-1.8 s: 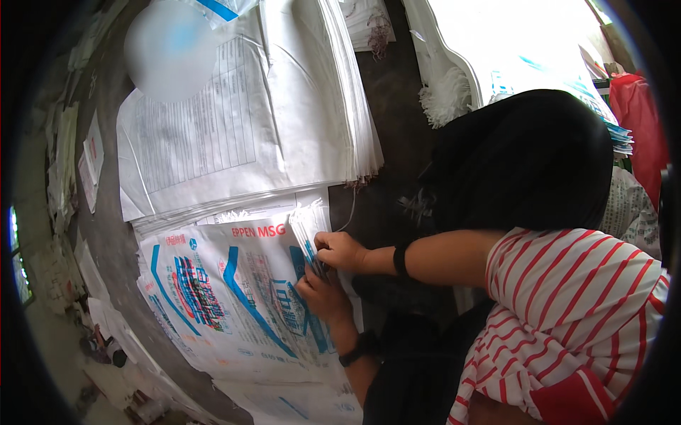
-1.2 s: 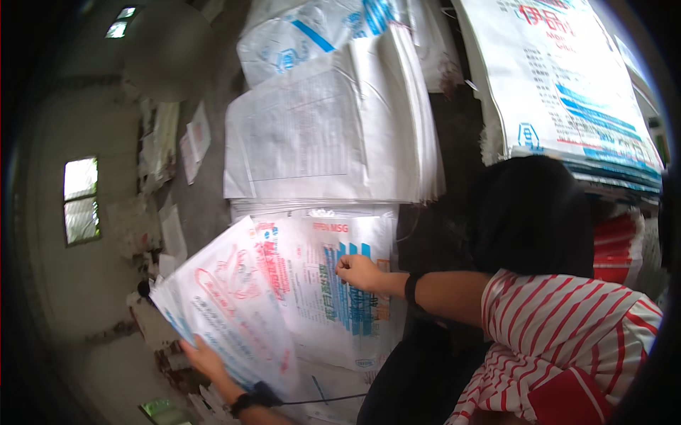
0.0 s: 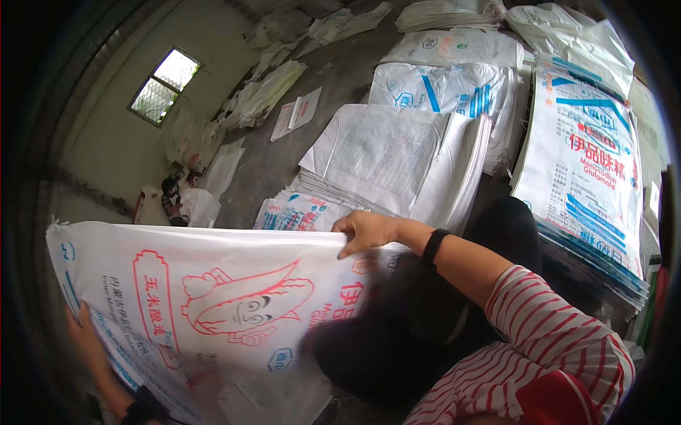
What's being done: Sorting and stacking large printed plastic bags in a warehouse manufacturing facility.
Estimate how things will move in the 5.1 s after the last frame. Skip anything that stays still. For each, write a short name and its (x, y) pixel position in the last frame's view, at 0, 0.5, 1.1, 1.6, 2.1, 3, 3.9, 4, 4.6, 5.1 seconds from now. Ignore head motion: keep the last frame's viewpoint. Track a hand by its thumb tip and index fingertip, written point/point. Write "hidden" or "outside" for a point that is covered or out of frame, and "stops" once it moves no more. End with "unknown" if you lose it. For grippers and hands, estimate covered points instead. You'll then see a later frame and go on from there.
bundle of white printed woven bags: (218, 313) (218, 310) (222, 312) (230, 265) (294, 268) (620, 135) (595, 174) (599, 174) (595, 185) (607, 185)
left hand: (80, 304)/(72, 298) (82, 313)/(74, 306) (108, 340)/(94, 330) unknown
right hand: (344, 262)/(334, 247) (339, 260)/(333, 239) (333, 247)/(330, 227) (296, 152)/(308, 139) (355, 166)/(357, 155) unknown

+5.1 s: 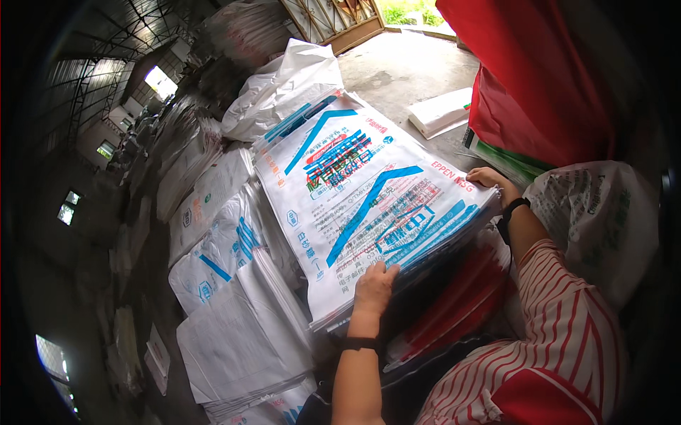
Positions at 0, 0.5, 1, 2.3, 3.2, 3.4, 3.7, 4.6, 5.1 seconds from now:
bundle of white printed woven bags: (359, 193) (365, 198) (366, 202) (362, 187) (337, 196) (337, 196) (337, 197) stops
left hand: (388, 276)/(395, 270) (391, 270)/(403, 257) (399, 274)/(402, 260) (296, 286)/(304, 297) (252, 420)/(255, 414) (251, 416)/(254, 410) (254, 411)/(255, 404) (260, 412)/(260, 404) (264, 411)/(263, 403)
right hand: (467, 179)/(467, 183) (481, 176)/(480, 177) (471, 185)/(469, 178) (449, 180)/(456, 173) (286, 217)/(290, 208) (290, 214)/(293, 207) (288, 217)/(291, 207) (285, 216)/(288, 217) (281, 220)/(282, 220)

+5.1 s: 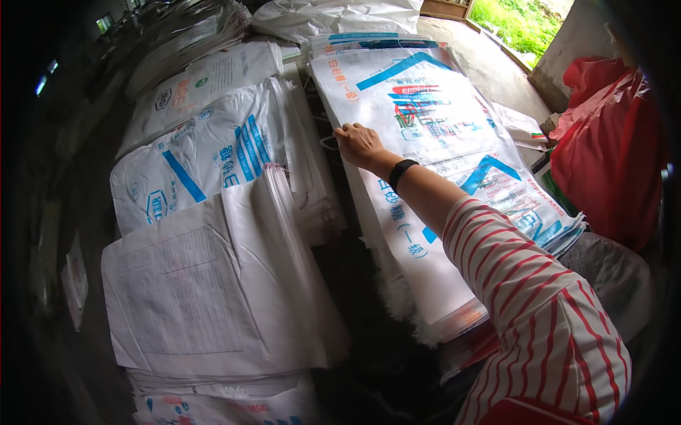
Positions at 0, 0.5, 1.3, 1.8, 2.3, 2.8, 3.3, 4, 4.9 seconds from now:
bundle of white printed woven bags: (434, 147) (433, 148) (434, 146) (452, 150) (443, 151) (441, 149) (452, 152) (440, 150) (446, 150)
left hand: outside outside outside outside (339, 248)/(338, 239) (356, 281)/(353, 273) (350, 231)/(351, 226) (358, 247)/(357, 244) (343, 143)/(341, 134)
right hand: (342, 140)/(339, 140) (334, 131)/(326, 124) (347, 120)/(346, 112) (370, 108)/(372, 103) (352, 124)/(354, 114) (354, 123)/(357, 121) (376, 118)/(378, 111) (347, 123)/(356, 119) (371, 122)/(372, 122)

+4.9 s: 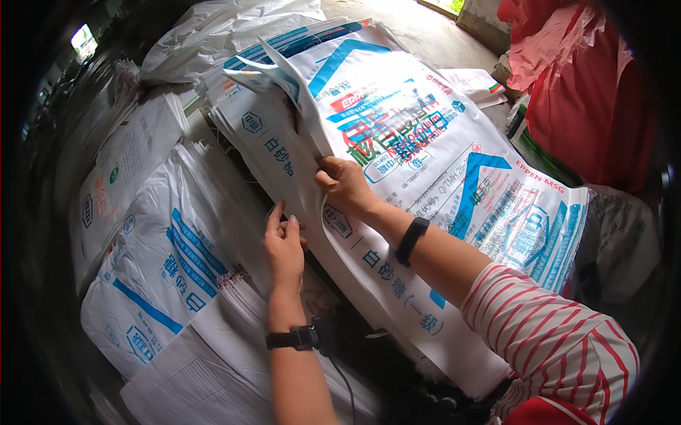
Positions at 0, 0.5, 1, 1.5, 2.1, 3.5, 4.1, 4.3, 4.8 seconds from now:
bundle of white printed woven bags: (426, 175) (424, 175) (424, 174) (424, 178) (424, 176) (407, 172) stops
left hand: (294, 219)/(286, 204) (287, 185)/(277, 188) (314, 178)/(311, 174) (296, 185)/(286, 173) (305, 175)/(299, 179) (294, 198)/(296, 190) (297, 198)/(297, 193) (287, 198)/(287, 193) (288, 178)/(278, 177)
right hand: (318, 174)/(317, 169) (322, 176)/(319, 172) (315, 169)/(319, 169) (319, 165)/(319, 172) (312, 168)/(320, 164) (282, 174)/(286, 166) (264, 179)/(284, 159) (268, 176)/(289, 159) (328, 186)/(325, 177)

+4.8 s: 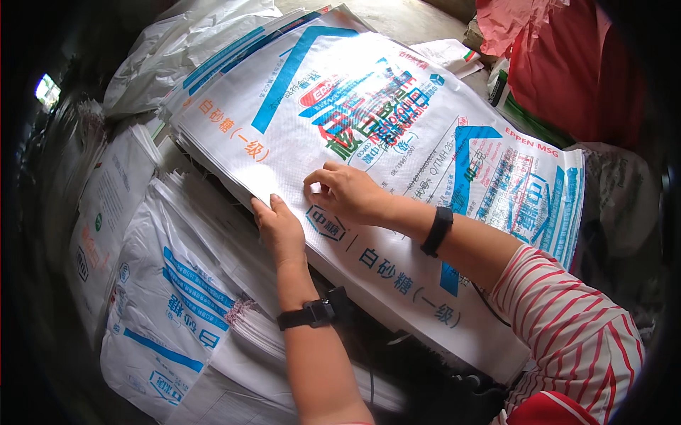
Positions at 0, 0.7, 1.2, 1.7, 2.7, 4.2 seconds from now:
bundle of white printed woven bags: (399, 165) (407, 166) (411, 165) (413, 162) (408, 166) (448, 176)
left hand: (271, 195)/(261, 194) (261, 184)/(254, 202) (267, 188)/(255, 187) (260, 187)/(249, 198) (251, 175)/(254, 191) (253, 196)/(246, 206)
right hand: (315, 196)/(310, 186) (314, 197)/(312, 193) (312, 197)/(311, 191) (318, 205)/(317, 200) (324, 232)/(309, 202) (362, 228)/(343, 207)

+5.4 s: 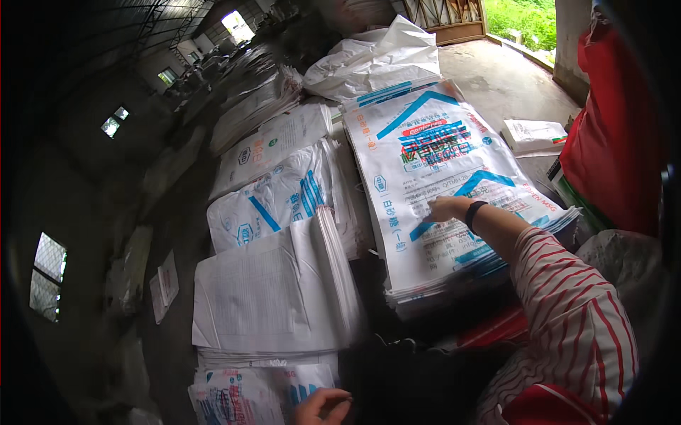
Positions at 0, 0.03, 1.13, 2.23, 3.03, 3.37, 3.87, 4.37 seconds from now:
right hand: (424, 224)/(431, 210) (424, 225)/(430, 212) (468, 290)/(464, 275) (427, 292)/(393, 282) (354, 390)/(339, 374) (346, 392)/(339, 375) (353, 392)/(341, 380) (364, 391)/(359, 374)

